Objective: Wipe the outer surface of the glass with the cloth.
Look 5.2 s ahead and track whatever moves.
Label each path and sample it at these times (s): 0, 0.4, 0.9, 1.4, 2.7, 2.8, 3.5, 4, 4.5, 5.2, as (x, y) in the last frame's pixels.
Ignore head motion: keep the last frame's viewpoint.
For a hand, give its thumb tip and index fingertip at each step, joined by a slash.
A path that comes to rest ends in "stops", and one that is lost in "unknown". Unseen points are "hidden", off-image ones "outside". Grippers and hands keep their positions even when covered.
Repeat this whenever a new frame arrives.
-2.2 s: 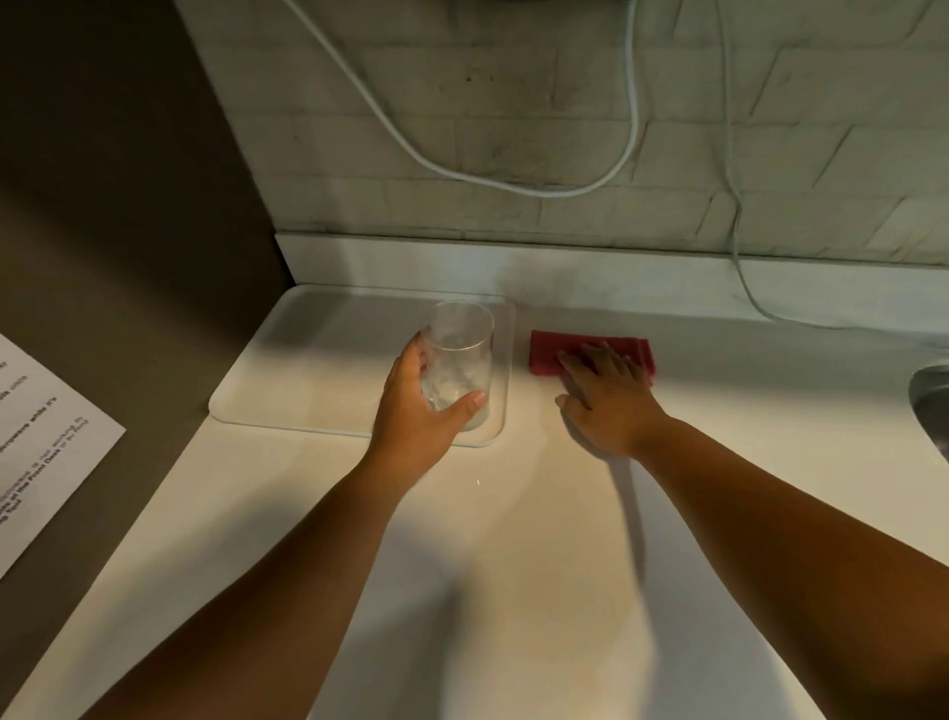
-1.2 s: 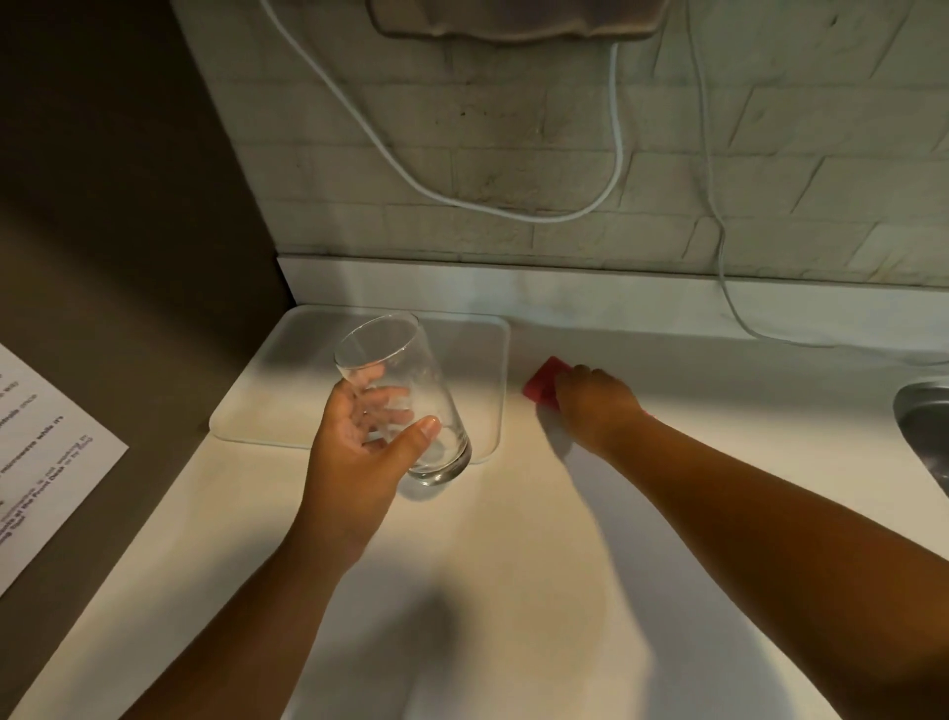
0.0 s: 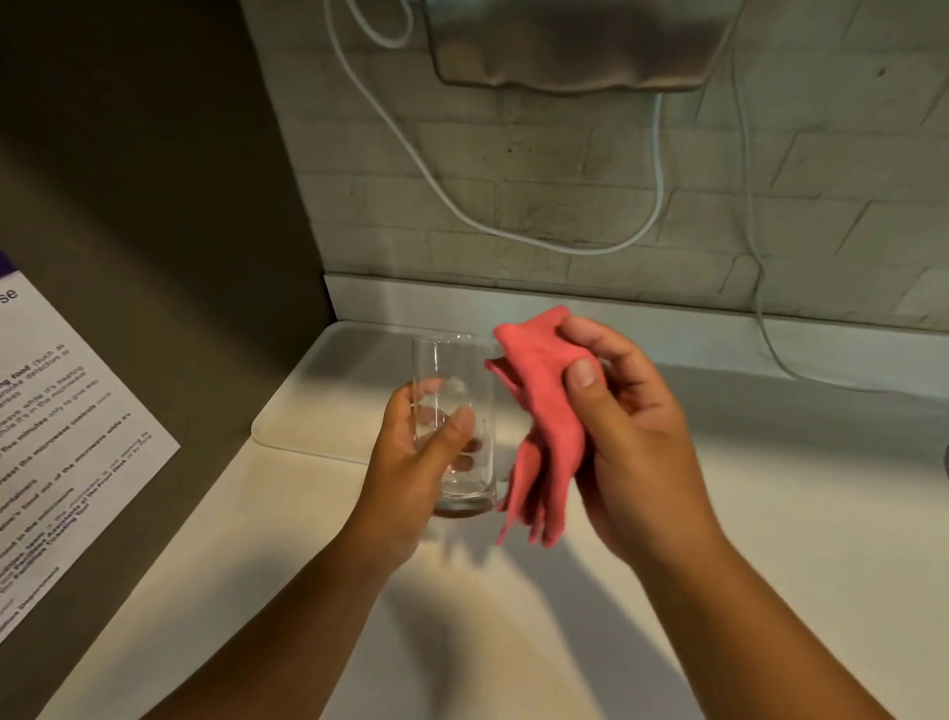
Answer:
clear drinking glass: (454, 426) (472, 425) (480, 431) (486, 415) (467, 398) (465, 392) (472, 403) (471, 400) (459, 382) (488, 421)
pink-red cloth: (546, 413) (500, 430) (524, 388) (500, 388) (485, 384) (481, 369) (491, 396) (524, 371) (468, 363) (556, 373)
left hand: (469, 411)/(450, 384) (427, 380)/(468, 383) (439, 379)/(474, 370) (456, 380)/(482, 376) (429, 360)/(476, 370) (431, 355)/(467, 351) (438, 362)/(474, 367) (422, 357)/(458, 360) (424, 343)/(471, 353) (440, 382)/(473, 374)
right hand: (574, 365)/(563, 334) (489, 430)/(495, 376) (502, 383)/(517, 326) (474, 418)/(476, 356) (453, 418)/(451, 361) (455, 392)/(459, 352) (461, 432)/(458, 377) (515, 342)/(521, 294) (451, 411)/(433, 363) (569, 304)/(555, 291)

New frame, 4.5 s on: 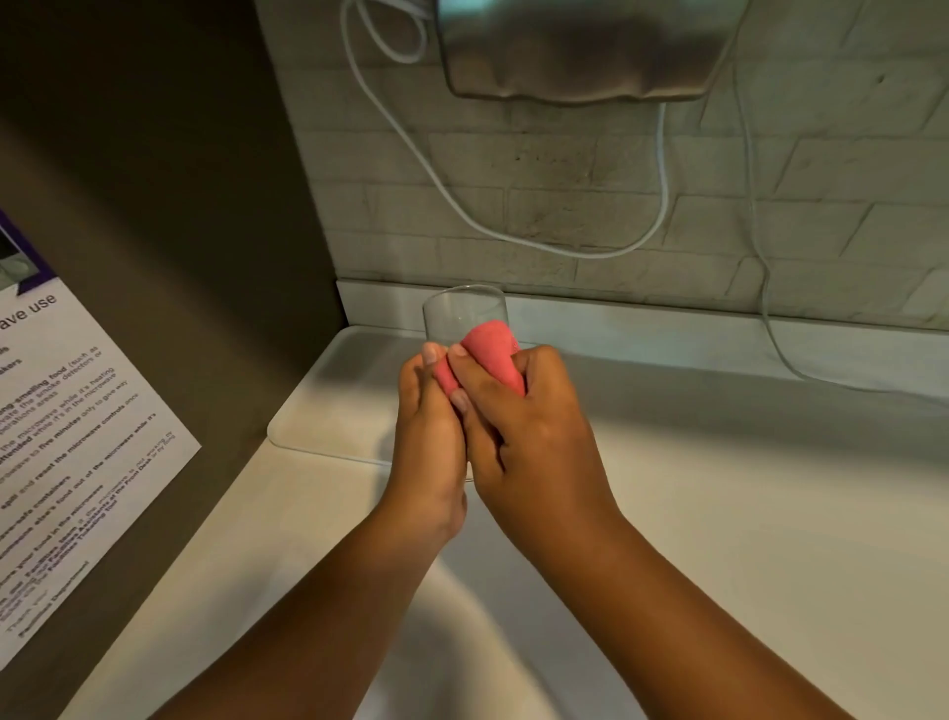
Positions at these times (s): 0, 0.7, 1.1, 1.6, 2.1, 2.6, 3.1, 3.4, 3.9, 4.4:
clear drinking glass: (472, 382) (500, 418) (478, 398) (476, 412) (491, 413) (496, 404) (480, 398) (495, 407) (485, 401) (468, 392)
pink-red cloth: (483, 361) (566, 372) (594, 403) (595, 413) (575, 415) (502, 360) (493, 381) (503, 325) (493, 380) (524, 420)
left hand: (439, 344)/(482, 354) (455, 379)/(485, 373) (449, 358)/(497, 369) (444, 371)/(511, 377) (454, 378)/(495, 386) (474, 378)/(510, 378) (452, 367)/(491, 380) (477, 366)/(499, 370) (460, 371)/(498, 385) (438, 363)/(470, 373)
right hand: (467, 407)/(448, 361) (578, 305)/(565, 293) (604, 337)/(594, 309) (602, 351)/(595, 312) (570, 371)/(575, 319) (480, 405)/(466, 361) (472, 411)/(467, 371) (487, 341)/(488, 303) (469, 415)/(461, 373) (514, 362)/(502, 332)

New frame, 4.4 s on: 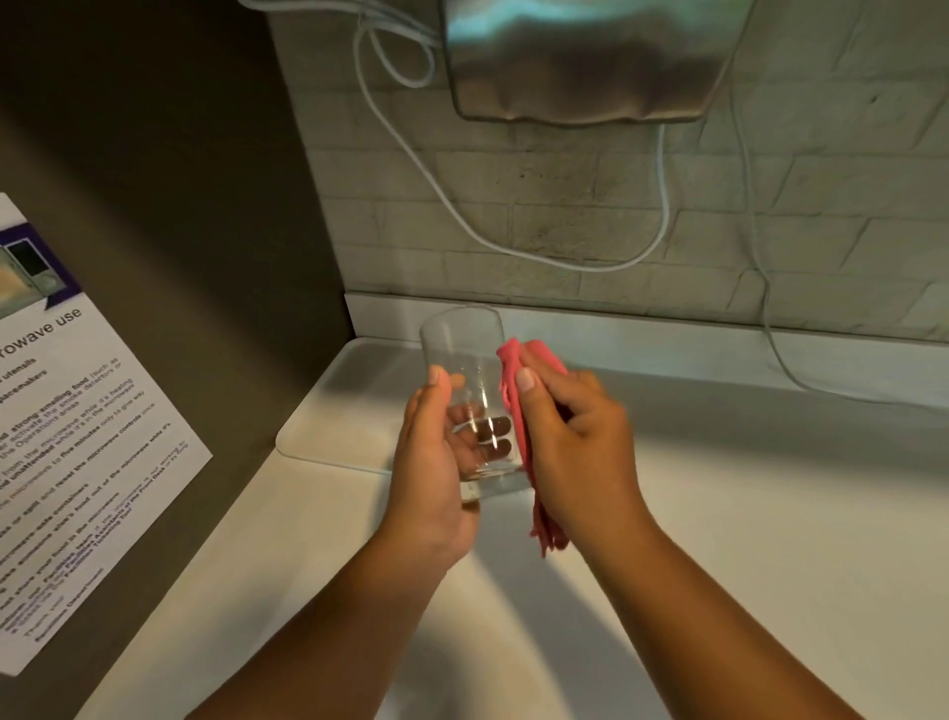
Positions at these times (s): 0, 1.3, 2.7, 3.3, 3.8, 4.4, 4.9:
clear drinking glass: (474, 402) (499, 425) (502, 435) (499, 428) (497, 415) (520, 444) (492, 419)
pink-red cloth: (529, 430) (559, 387) (493, 363) (506, 407) (549, 414) (536, 350) (500, 404)
left hand: (446, 374)/(476, 385) (465, 393)/(498, 402) (483, 404)/(540, 398) (477, 402)/(528, 409) (464, 379)/(506, 385) (485, 411)/(527, 409) (463, 390)/(523, 406)
right hand: (520, 373)/(508, 344) (572, 311)/(556, 303) (485, 412)/(471, 379) (493, 449)/(473, 409) (544, 367)/(537, 330) (528, 340)/(527, 302) (486, 425)/(480, 403)

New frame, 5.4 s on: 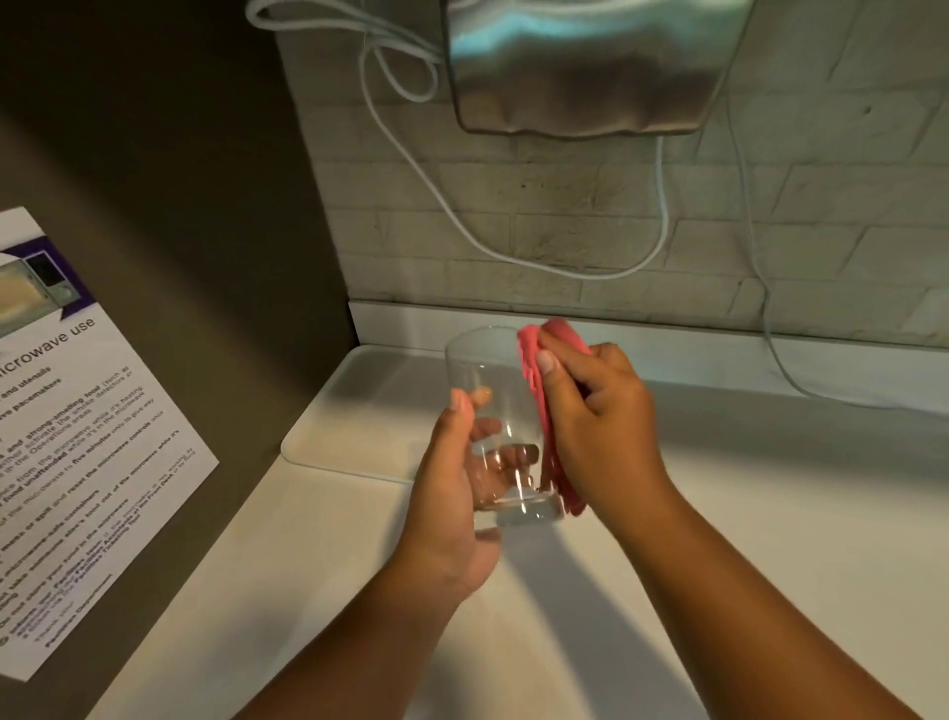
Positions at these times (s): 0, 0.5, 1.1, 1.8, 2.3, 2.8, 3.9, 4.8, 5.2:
clear drinking glass: (503, 426) (523, 454) (488, 431) (499, 441) (499, 441) (518, 454) (487, 445) stops
pink-red cloth: (550, 402) (541, 347) (594, 432) (497, 393) (532, 376) (527, 347) (607, 404) (499, 422) (521, 384)
left hand: (466, 396)/(503, 394) (494, 418)/(525, 412) (453, 383)/(498, 396) (471, 408)/(526, 416) (465, 399)/(493, 399) (483, 409)/(509, 410) (454, 401)/(519, 414) (453, 406)/(533, 425) (444, 398)/(517, 403)
right hand: (543, 355)/(539, 322) (540, 350)/(538, 315) (595, 376)/(588, 338) (469, 399)/(476, 421) (529, 375)/(524, 339) (517, 352)/(508, 326) (606, 323)/(593, 303) (479, 473)/(454, 435) (512, 381)/(508, 342)

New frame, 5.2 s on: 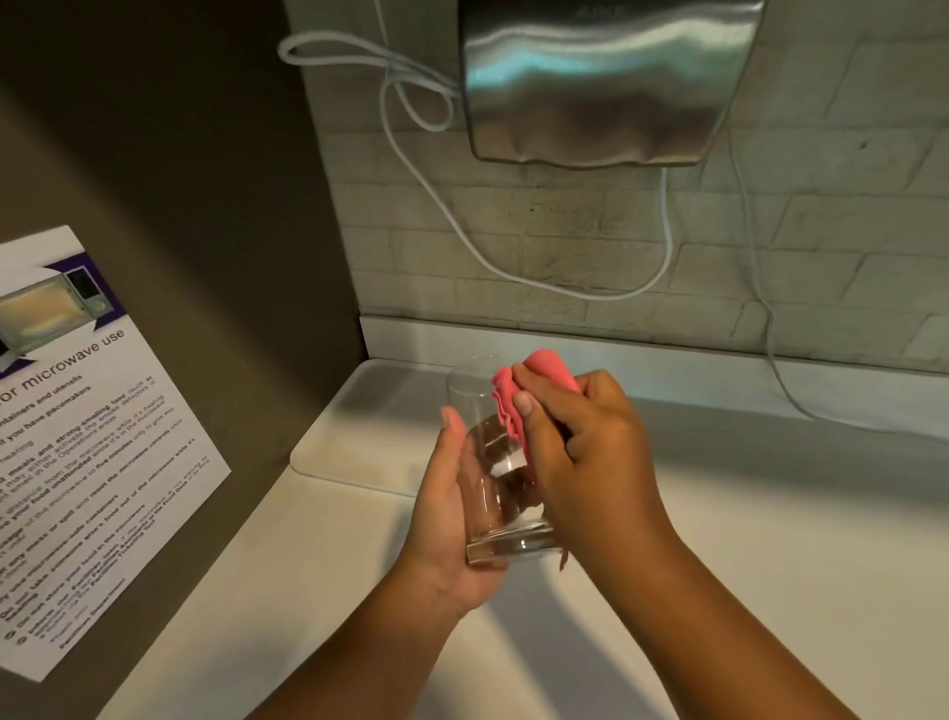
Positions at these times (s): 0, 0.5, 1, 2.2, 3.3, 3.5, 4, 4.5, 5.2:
clear drinking glass: (500, 460) (519, 469) (504, 458) (485, 455) (504, 461) (518, 471) (503, 454) (528, 478) (520, 470)
pink-red cloth: (529, 401) (529, 360) (503, 410) (605, 465) (493, 425) (500, 380) (522, 408) (529, 365) (508, 386)
left hand: (454, 413)/(524, 419) (480, 422)/(543, 427) (473, 411)/(539, 420) (454, 405)/(529, 419) (480, 416)/(539, 438) (500, 415)/(540, 418) (476, 402)/(528, 411) (495, 424)/(541, 441) (496, 416)/(541, 427)
right hand: (520, 398)/(517, 360) (522, 369)/(516, 334) (484, 447)/(468, 408) (606, 383)/(594, 358) (475, 458)/(459, 424) (482, 406)/(472, 372) (514, 413)/(508, 375) (526, 369)/(523, 337) (497, 403)/(487, 367)

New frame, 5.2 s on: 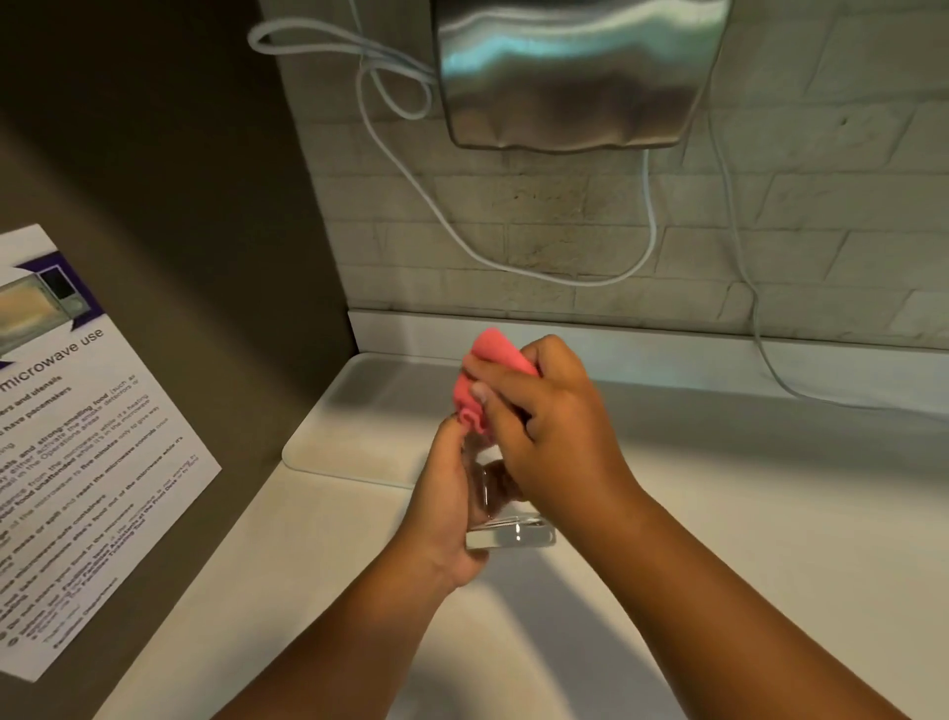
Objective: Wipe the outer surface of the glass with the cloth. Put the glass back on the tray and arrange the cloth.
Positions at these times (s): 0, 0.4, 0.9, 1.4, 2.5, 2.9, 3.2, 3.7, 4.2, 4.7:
clear drinking glass: (506, 456) (482, 438) (477, 438) (508, 480) (484, 431) (505, 456) (506, 463) (491, 463) (497, 431) (495, 427)
pink-red cloth: (491, 373) (572, 443) (580, 452) (512, 360) (505, 395) (534, 330) (581, 402) (672, 498) (714, 532) (698, 516)
left hand: (480, 403)/(526, 413) (451, 391)/(503, 409) (437, 387)/(497, 394) (491, 420)/(538, 420) (457, 384)/(519, 395) (478, 398)/(532, 397) (482, 403)/(548, 401) (502, 428)/(511, 425) (502, 431)/(499, 398) (488, 442)/(483, 385)
right hand: (480, 390)/(469, 355) (565, 386)/(554, 358) (576, 402)/(566, 364) (500, 380)/(493, 342) (496, 416)/(497, 363) (532, 337)/(533, 297) (593, 348)/(583, 325) (673, 442)/(658, 420) (712, 478)/(700, 454) (689, 466)/(679, 437)

